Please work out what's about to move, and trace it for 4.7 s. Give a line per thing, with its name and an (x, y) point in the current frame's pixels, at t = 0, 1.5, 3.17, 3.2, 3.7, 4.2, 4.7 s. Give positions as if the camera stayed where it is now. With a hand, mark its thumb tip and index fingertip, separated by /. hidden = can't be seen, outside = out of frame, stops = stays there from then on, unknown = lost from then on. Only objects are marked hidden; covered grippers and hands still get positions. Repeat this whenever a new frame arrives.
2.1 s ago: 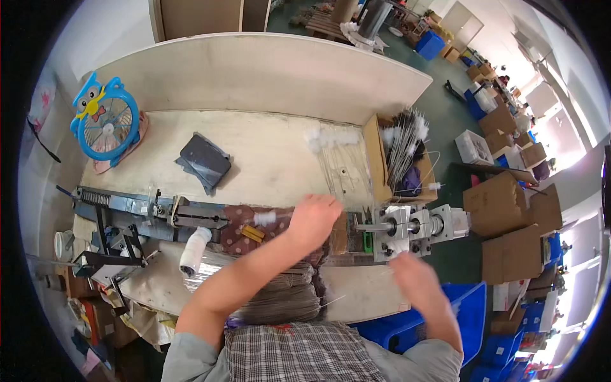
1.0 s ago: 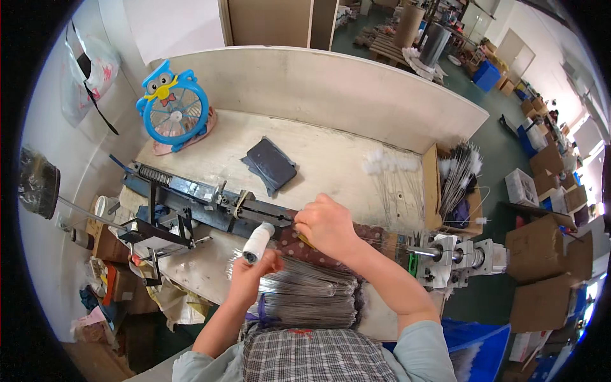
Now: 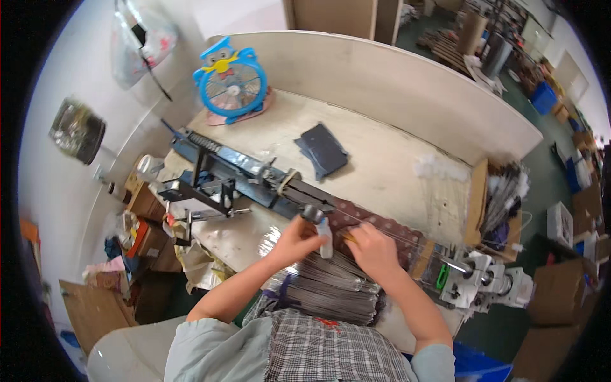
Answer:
small brass bristle clip: (348, 237) (389, 226) (346, 213) stops
tuft of white bristles: hidden (386, 236) (338, 216) (338, 216) (341, 216) stops
left hand: (323, 237)/(316, 226) (381, 237)/(384, 239) (339, 218)/(348, 218) (341, 218)/(350, 218) stops
right hand: (348, 243)/(354, 238) (394, 230)/(390, 224) (354, 226)/(353, 213) (356, 226)/(354, 213) (360, 229)/(360, 214) stops

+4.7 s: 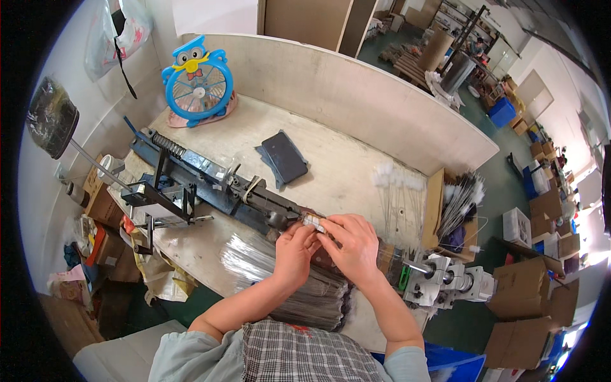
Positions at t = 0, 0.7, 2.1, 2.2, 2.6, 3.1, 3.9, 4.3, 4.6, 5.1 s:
white-wrapped lever handle: hidden hidden (303, 252) (281, 235) (276, 231) (276, 231) (296, 249) (299, 244) (290, 244) (285, 245)
small brass bristle clip: (311, 219) (313, 228) (311, 233) (311, 233) (311, 233) (311, 233) (311, 233) (311, 233) (311, 241) (311, 253)
wire brush stem: (364, 246) (364, 246) (364, 246) (364, 246) (364, 246) (386, 204) hidden hidden hidden hidden
wire brush stem: hidden hidden hidden (358, 280) (430, 197) (392, 250) (363, 243) (353, 239) stops
tuft of white bristles: (314, 223) (341, 226) (341, 226) (341, 226) (341, 226) hidden hidden hidden hidden hidden
left hand: (308, 225)/(312, 224) (283, 218)/(308, 221) (306, 233)/(307, 243) (275, 217)/(285, 235) (369, 276)/(372, 270) (377, 244)/(383, 235) (296, 241)/(276, 252) (302, 249)/(299, 245) (281, 243)/(274, 236) (192, 221)/(198, 225)
right hand: (325, 235)/(325, 223) (339, 245)/(342, 234) (355, 289)/(351, 281) (365, 291)/(361, 282) (432, 253)/(429, 244) (392, 252)/(392, 249) (301, 222)/(303, 221) (325, 254)/(325, 247) (310, 243)/(313, 240) (316, 255)/(320, 248)

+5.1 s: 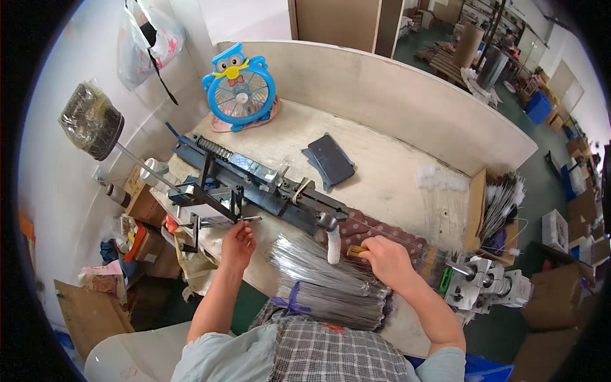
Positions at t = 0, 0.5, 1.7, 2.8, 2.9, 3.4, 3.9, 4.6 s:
small brass bristle clip: (357, 252) (387, 232) (356, 224) (362, 221) (363, 219) (361, 220) (362, 219) (357, 232)
tuft of white bristles: hidden (384, 234) (359, 222) (366, 225) (366, 224) (362, 224) (361, 222) (375, 225)
left hand: (239, 220)/(244, 224) (376, 236)/(380, 239) (338, 219)/(357, 219) (355, 225)/(358, 224) (356, 226)/(360, 226) (356, 227)/(357, 225) (358, 226)/(362, 222) (337, 224)/(354, 227)
right hand: (362, 255)/(366, 248) (394, 236)/(395, 228) (355, 231)/(361, 218) (369, 234)/(376, 217) (371, 234)/(376, 219) (371, 233)/(373, 221) (371, 234)/(373, 223) (386, 242)/(386, 234)

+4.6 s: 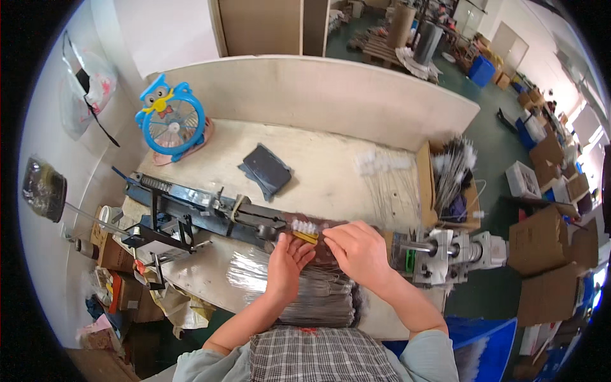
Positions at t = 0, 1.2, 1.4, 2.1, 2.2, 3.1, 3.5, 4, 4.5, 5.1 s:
white-wrapped lever handle: hidden (291, 257) (298, 254) (283, 255) (283, 255) (225, 239) (293, 255) (287, 251) stops
small brass bristle clip: (305, 237) (303, 240) (303, 240) (303, 240) (303, 240) (303, 240) (303, 240) (303, 240) (311, 251) (333, 227)
wire brush stem: (329, 232) (329, 232) (329, 232) (338, 257) (344, 244) hidden hidden hidden hidden hidden
wire brush stem: hidden hidden hidden (399, 167) (385, 200) (352, 238) (351, 239) (329, 234) stops
tuft of white bristles: (305, 227) (305, 227) (305, 227) (316, 263) (318, 250) hidden hidden hidden hidden hidden
left hand: (280, 233)/(301, 232) (290, 257)/(289, 249) (303, 241)/(309, 243) (383, 250)/(381, 247) (381, 243)/(380, 242) (230, 234)/(247, 249) (299, 252)/(282, 265) (301, 251)/(298, 254) (205, 248)/(212, 248) (300, 257)/(306, 261)
right hand: (331, 241)/(329, 233) (366, 278)/(359, 273) (371, 281)/(367, 274) (412, 228)/(406, 217) (408, 228)/(404, 218) (289, 231)/(291, 229) (295, 229)/(298, 226) (317, 259)/(315, 251) (313, 256)/(319, 250) (341, 231)/(341, 223)

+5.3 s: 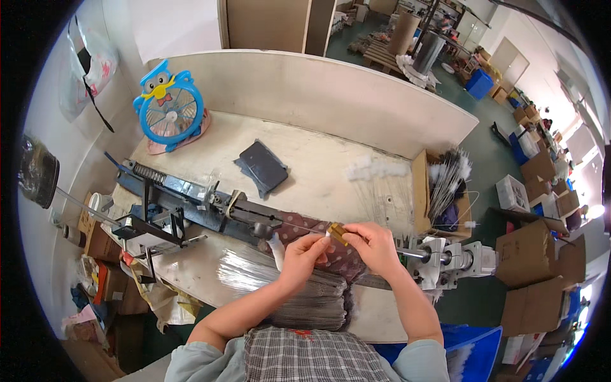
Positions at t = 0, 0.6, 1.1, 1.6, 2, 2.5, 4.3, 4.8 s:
small brass bristle clip: (338, 233) (299, 222) (306, 226) (297, 223) (297, 225) (304, 224) (303, 238) (303, 238)
tuft of white bristles: (327, 235) (301, 224) (298, 225) (296, 225) (296, 230) (300, 229) (313, 228) (313, 228)
left hand: (325, 240)/(330, 242) (295, 228)/(302, 233) (282, 223)/(304, 224) (294, 230)/(296, 229) (296, 232)/(297, 232) (296, 230)/(303, 229) (210, 250)/(217, 244) (154, 264)/(162, 263)
right hand: (347, 237)/(347, 227) (310, 223)/(312, 217) (306, 234)/(310, 221) (310, 236)/(306, 226) (310, 238)/(308, 228) (316, 237)/(315, 225) (341, 274)/(342, 267) (354, 288)/(351, 283)

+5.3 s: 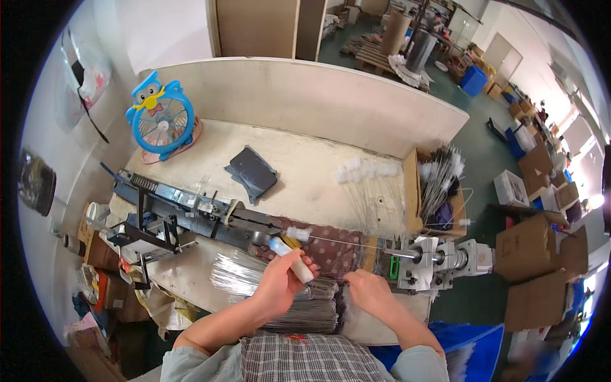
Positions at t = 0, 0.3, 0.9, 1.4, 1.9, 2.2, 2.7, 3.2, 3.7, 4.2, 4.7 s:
white-wrapped lever handle: (293, 262) (229, 245) (229, 245) (229, 245) (230, 247) (273, 256) (267, 254) (267, 257) (267, 257) (267, 257) hidden
small brass bristle clip: (291, 242) (291, 242) (291, 242) (291, 242) (290, 241) (290, 241) (289, 240) (299, 256) (308, 252) (333, 236) (289, 220)
wire brush stem: hidden (343, 281) (357, 195) (338, 239) (332, 243) (338, 240) (322, 239) (322, 239) (322, 239) (322, 239) hidden
tuft of white bristles: hidden hidden hidden hidden hidden hidden hidden hidden (227, 256) (323, 240) (281, 228)
left hand: (296, 250)/(300, 254) (231, 256)/(254, 270) (374, 249)/(372, 244) (304, 271)/(311, 263) (220, 236)/(249, 254) (279, 254)/(265, 264) (283, 261)/(278, 258) (184, 249)/(194, 252) (225, 262)/(227, 264) (319, 244)/(323, 245) (280, 235)/(286, 238)
right hand: (353, 285)/(349, 280) (388, 278)/(382, 273) (389, 235)/(389, 226) (351, 245)/(351, 241) (273, 231)/(277, 229) (279, 229)/(280, 226) (295, 257)/(293, 248) (301, 261)/(305, 253) (317, 253)/(314, 244) (338, 241)/(335, 233) (297, 226)/(300, 219)

